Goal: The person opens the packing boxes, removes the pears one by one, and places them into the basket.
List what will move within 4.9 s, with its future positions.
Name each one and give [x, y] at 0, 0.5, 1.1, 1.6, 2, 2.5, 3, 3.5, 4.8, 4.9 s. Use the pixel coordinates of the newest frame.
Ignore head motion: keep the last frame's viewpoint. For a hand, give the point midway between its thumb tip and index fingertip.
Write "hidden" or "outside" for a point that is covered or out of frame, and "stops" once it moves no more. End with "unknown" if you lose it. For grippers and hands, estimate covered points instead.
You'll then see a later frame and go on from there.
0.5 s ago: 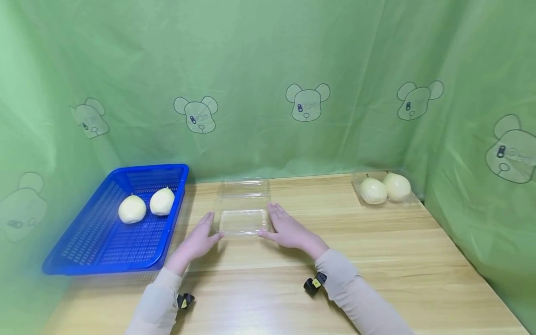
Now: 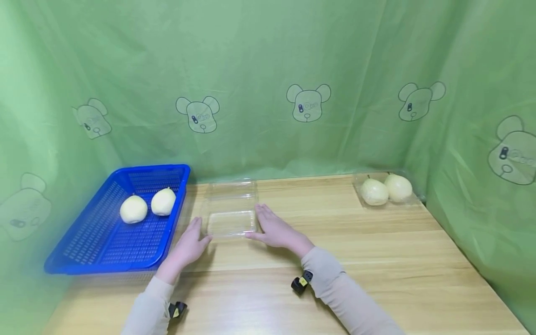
empty clear plastic clamshell box: [232, 212] [222, 213] [217, 213] stops
left hand: [219, 224] [211, 226] [214, 226] [227, 220] [242, 209] [258, 199] [279, 191] [296, 189] [314, 194] [315, 195]
right hand: [264, 218] [254, 219] [249, 219] [269, 211] [298, 202] [332, 192] [371, 183] [403, 178] [419, 182] [416, 183]

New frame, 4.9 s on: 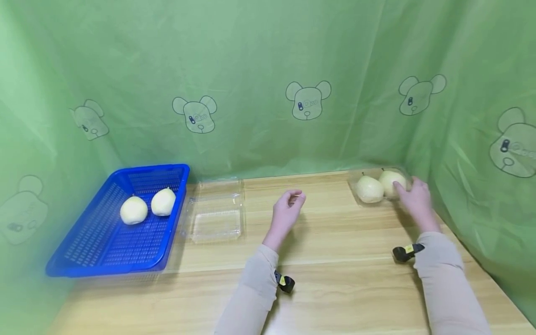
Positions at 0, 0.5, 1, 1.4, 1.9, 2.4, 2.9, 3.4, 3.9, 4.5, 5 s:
clear plastic clamshell box with pears: [379, 186] [365, 190] [348, 196] [337, 199] [326, 200] [311, 200] [299, 201] [294, 202] stops
pale yellow pear: [369, 190] [354, 195] [337, 200] [326, 205] [316, 207] [301, 206] [288, 207] [283, 208] stops
pale yellow pear: [392, 183] [376, 188] [358, 192] [348, 196] [339, 199] [323, 198] [310, 199] [305, 201] stops
left hand: [316, 192] [322, 197] [323, 199] [325, 200] [316, 198] [300, 195] [287, 195] [283, 195] [279, 194] stops
right hand: [417, 178] [400, 181] [380, 186] [369, 190] [359, 194] [343, 197] [332, 198] [327, 199] [329, 197] [328, 190] [303, 214]

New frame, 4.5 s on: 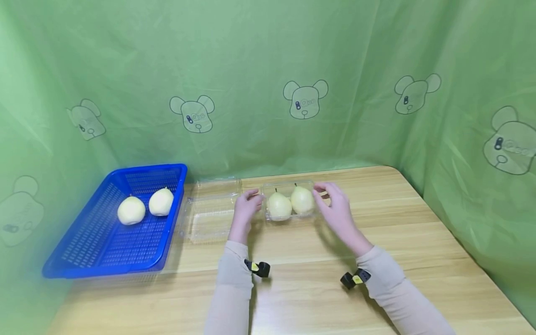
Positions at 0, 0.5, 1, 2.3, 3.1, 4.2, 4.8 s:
right hand: [325, 189] [301, 213] [295, 222] stops

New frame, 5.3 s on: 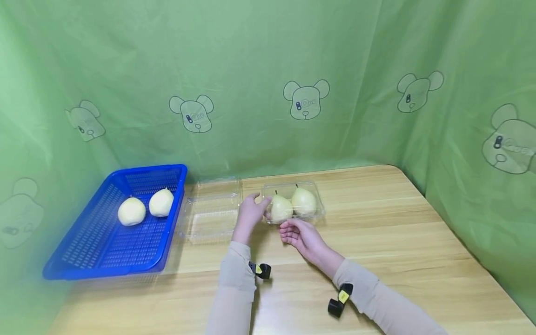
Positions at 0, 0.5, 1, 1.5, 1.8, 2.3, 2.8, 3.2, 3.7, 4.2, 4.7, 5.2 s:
left hand: [277, 193] [281, 193] [285, 201] [286, 198] [287, 198] [291, 199] [292, 195] [284, 187] [278, 182] [276, 179] stops
right hand: [298, 221] [303, 219] [309, 217] [309, 219] [309, 218] [309, 219] [307, 220] [306, 221] [312, 218] [321, 218] [328, 211] [327, 196]

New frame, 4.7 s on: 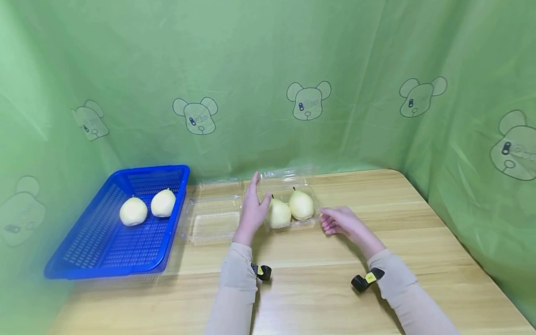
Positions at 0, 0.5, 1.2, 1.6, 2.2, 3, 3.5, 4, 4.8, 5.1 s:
left hand: [277, 181] [275, 183] [276, 184] [275, 186] [274, 189] stops
right hand: [331, 215] [330, 200] stops

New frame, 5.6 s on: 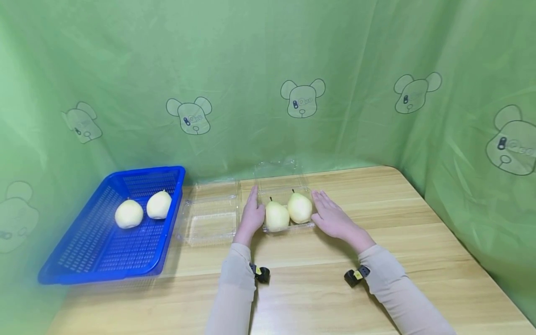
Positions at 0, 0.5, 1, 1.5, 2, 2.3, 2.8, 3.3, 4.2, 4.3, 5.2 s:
left hand: [272, 193] [272, 193] [274, 192] [286, 192] [293, 200] [296, 204] [300, 208] [302, 209] [301, 203] [301, 202] [297, 197]

